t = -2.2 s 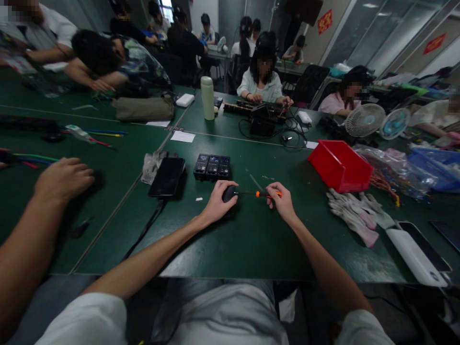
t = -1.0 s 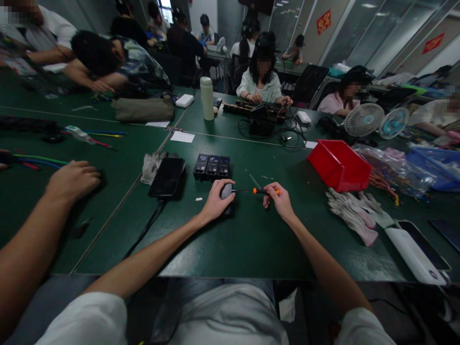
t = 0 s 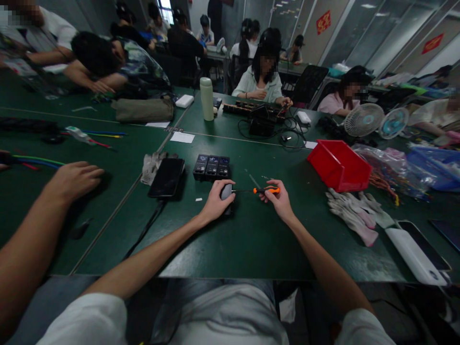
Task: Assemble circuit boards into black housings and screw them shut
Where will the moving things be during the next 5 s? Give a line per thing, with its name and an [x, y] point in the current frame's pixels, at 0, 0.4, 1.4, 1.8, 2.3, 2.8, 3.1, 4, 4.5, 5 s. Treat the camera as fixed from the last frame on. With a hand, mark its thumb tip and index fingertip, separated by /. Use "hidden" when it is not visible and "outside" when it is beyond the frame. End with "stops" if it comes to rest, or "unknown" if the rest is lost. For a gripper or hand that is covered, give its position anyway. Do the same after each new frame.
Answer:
right hand: [267, 191]/[269, 185] [268, 188]/[268, 191] [268, 190]/[269, 185] [267, 190]/[269, 186] [266, 191]/[268, 187] [266, 190]/[267, 191] [267, 190]/[268, 195] [267, 191]/[269, 187] stops

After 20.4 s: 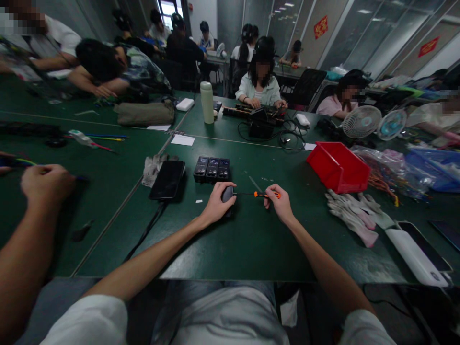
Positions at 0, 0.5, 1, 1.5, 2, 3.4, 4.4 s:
black plastic housing: [229, 200] [229, 201] [228, 201] [228, 201] [229, 202] [230, 198] [236, 194]
orange and black screwdriver: [267, 195] [271, 193] [274, 193] [269, 192] [259, 194] [260, 201] [253, 203]
left hand: [235, 196]/[236, 187] [234, 196]/[236, 187] [234, 196]/[236, 187] [234, 197]/[236, 188] [235, 197]/[237, 188] [230, 190]/[226, 178] [237, 192]/[231, 179]
right hand: [267, 190]/[267, 193] [273, 187]/[272, 190] [276, 186]/[275, 190] [270, 188]/[269, 190] [260, 197]/[258, 193] [259, 203]/[261, 202] [245, 208]/[242, 205]

